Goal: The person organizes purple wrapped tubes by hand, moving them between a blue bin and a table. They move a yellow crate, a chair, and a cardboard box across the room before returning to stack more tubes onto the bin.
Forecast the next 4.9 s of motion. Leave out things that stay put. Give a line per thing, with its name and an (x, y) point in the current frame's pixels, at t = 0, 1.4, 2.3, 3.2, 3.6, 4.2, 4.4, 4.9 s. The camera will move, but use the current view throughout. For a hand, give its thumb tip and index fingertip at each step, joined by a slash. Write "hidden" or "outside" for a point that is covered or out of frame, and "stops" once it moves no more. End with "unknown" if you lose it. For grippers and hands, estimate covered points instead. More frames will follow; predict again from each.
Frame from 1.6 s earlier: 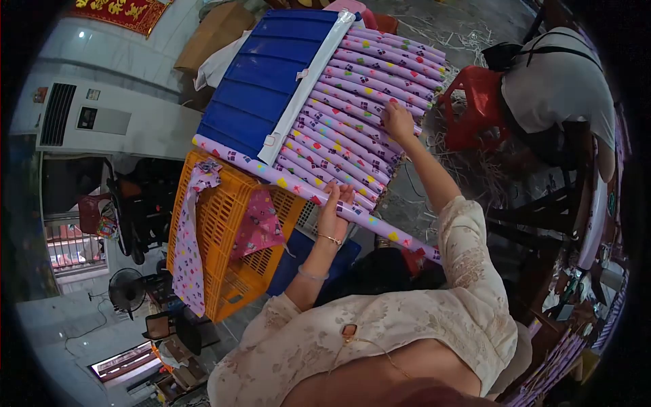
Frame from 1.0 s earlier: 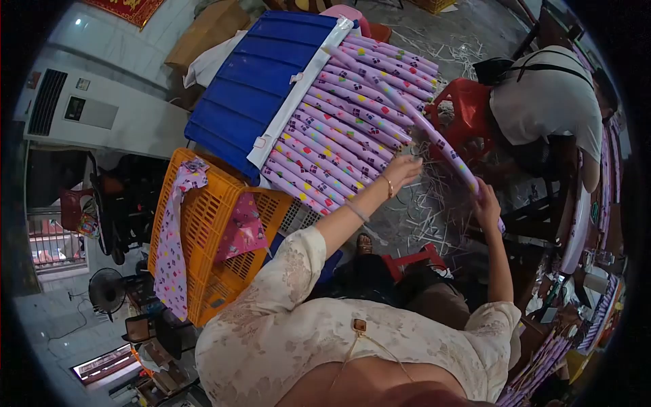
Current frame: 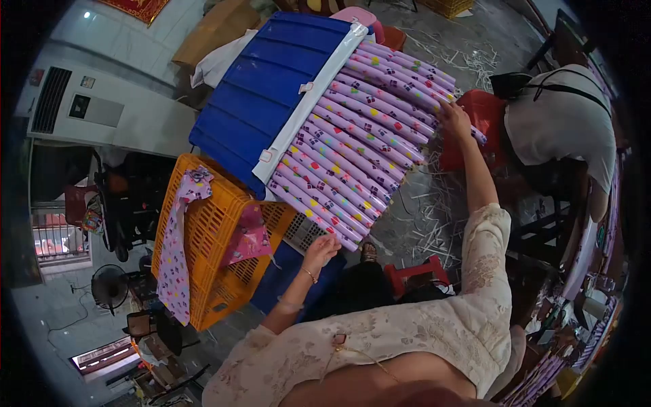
yellow plastic crate: (217, 242) (217, 242) (207, 243) (204, 267) (187, 311) (181, 336) (188, 340) (192, 318)
purple patterned wrapping sheet: (175, 246) (175, 246) (175, 246) (176, 271) (154, 311) (144, 337) hidden hidden
left hand: (333, 239)/(336, 236) (310, 290)/(308, 287) (226, 338)/(226, 333) (230, 362)/(234, 362) (227, 369)/(229, 368) (197, 366)/(205, 362) (194, 370)/(198, 363) (188, 369)/(192, 367)
right hand: (440, 115)/(439, 98) (341, 225)/(337, 215) (195, 304)/(198, 294) (195, 316)/(194, 311) (168, 350)/(171, 343) (159, 365)/(161, 361) (168, 348)/(171, 344) (149, 312)/(148, 303)

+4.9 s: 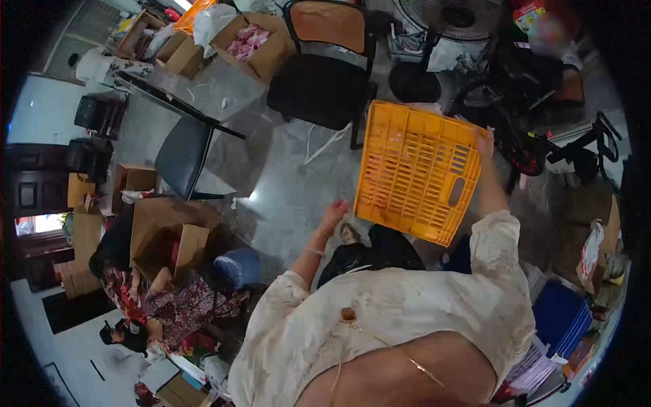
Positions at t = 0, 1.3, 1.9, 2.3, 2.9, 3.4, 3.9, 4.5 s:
yellow plastic crate: (419, 173) (441, 132) (447, 141) (447, 140) (398, 121) (325, 53) (319, 48) (319, 48)
black chair with orange backrest: (321, 73) (331, 76) (297, 117) (271, 167) (252, 185) (246, 181) (244, 177) (295, 158)
left hand: (348, 202)/(347, 202) (328, 15)/(329, 2) (252, 79)/(250, 77) (223, 167)/(227, 161) (204, 199)/(209, 192) (206, 202)/(205, 197) (199, 189)/(203, 185) (243, 163)/(247, 157)
right hand: (475, 128)/(482, 123) (388, 140)/(415, 134) (388, 141)/(401, 125) (399, 146)/(407, 129) (323, 130)/(325, 117) (288, 89)/(284, 77) (268, 157)/(269, 168) (337, 152)/(341, 150)

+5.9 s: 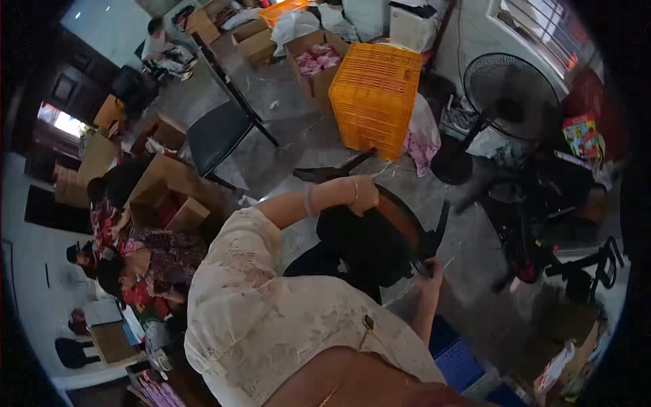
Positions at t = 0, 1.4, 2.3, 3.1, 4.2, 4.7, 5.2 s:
yellow plastic crate: (375, 98) (375, 98) (375, 98) (375, 98) (375, 98) (375, 98) (395, 95)
black chair with orange backrest: (376, 232) (406, 140) stops
cardboard box of red packets: (317, 63) (317, 63) (315, 52) (298, 59) (280, 57) stops
left hand: (359, 214)/(361, 205) (247, 151)/(246, 148) (309, 69)/(301, 80) (261, 68)/(259, 69) (253, 86)/(258, 94) (334, 77)/(334, 82) (355, 76)/(351, 80)
right hand: (431, 259)/(426, 264) (329, 191)/(332, 194) (355, 66)/(366, 63) (294, 82)/(297, 86) (289, 59)/(300, 59) (330, 61)/(334, 60) (418, 89)/(430, 87)

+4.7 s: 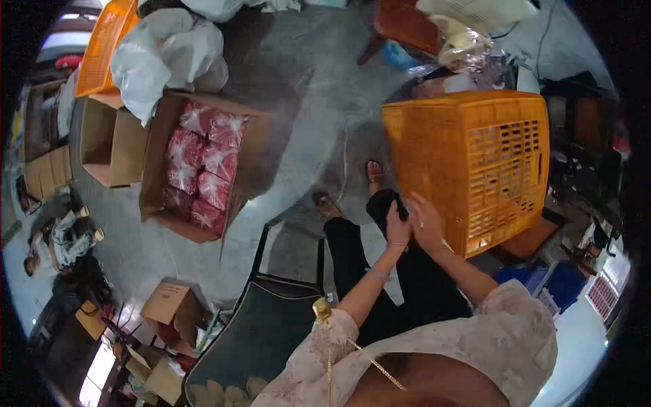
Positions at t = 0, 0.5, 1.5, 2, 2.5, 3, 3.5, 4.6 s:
yellow plastic crate: (470, 165) (478, 156) (299, 111) (304, 30) outside (294, 12) (294, 12) hidden
black chair with orange backrest: (531, 240) (531, 240) (531, 240) (531, 240) (531, 240) (531, 240) (518, 265) (509, 231)
left hand: (410, 212)/(400, 200) (462, 218)/(447, 212) (251, 183)/(249, 176) (218, 59)/(210, 63) (328, 118)/(309, 98) (463, 262)/(457, 240) (505, 238)/(493, 219) (469, 265)/(463, 262)
right hand: (413, 214)/(411, 198) (530, 192)/(541, 184) (419, 151)/(427, 124) (415, 47)/(415, 38) outside (449, 290)/(449, 283) (422, 340)/(420, 337) (424, 345)/(422, 342)

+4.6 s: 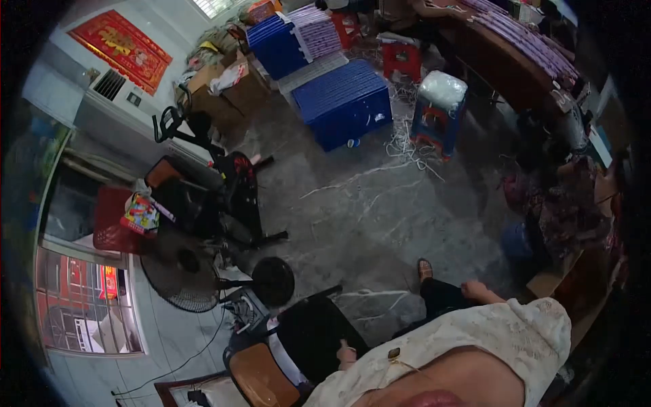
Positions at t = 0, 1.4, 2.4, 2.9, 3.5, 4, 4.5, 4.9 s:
blue stool with white padded top: (439, 110) (445, 117) (494, 145) (505, 146) stops
left hand: (350, 340)/(352, 344) (396, 98)/(391, 100) (472, 109)/(472, 117) (371, 82)/(369, 84) (402, 45)/(401, 49) (404, 98)/(403, 103) (407, 57)/(404, 60) (459, 38)/(457, 40)
right hand: (460, 288)/(460, 286) (472, 105)/(465, 115) (511, 143)/(515, 153) (449, 110)/(450, 116) (464, 77)/(465, 81) (449, 48)/(449, 52) (470, 55)/(469, 57) (516, 49)/(519, 51)

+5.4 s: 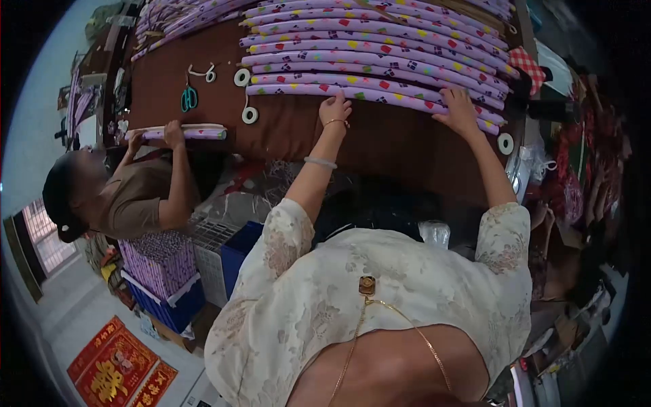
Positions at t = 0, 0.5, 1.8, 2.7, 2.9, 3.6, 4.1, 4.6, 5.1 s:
pair of purple wrapped tubes: (378, 92) (386, 95) (370, 99) (245, 272) (217, 290) (159, 272) (153, 267) (148, 260) (145, 253)
left hand: (340, 88)/(339, 93) (338, 90)/(333, 100) (330, 88)/(334, 93) (233, 269)/(238, 264) (210, 287)/(214, 282) (157, 277)/(158, 273) (157, 275)/(158, 273) (145, 265)/(147, 260) (145, 258)/(146, 252)
right hand: (437, 115)/(443, 92) (444, 102)/(443, 94) (430, 127)/(428, 103) (291, 268)/(267, 247) (251, 284)/(228, 273) (163, 263)/(152, 262) (149, 248)/(144, 251) (143, 228)/(139, 233) (146, 237)/(139, 241)

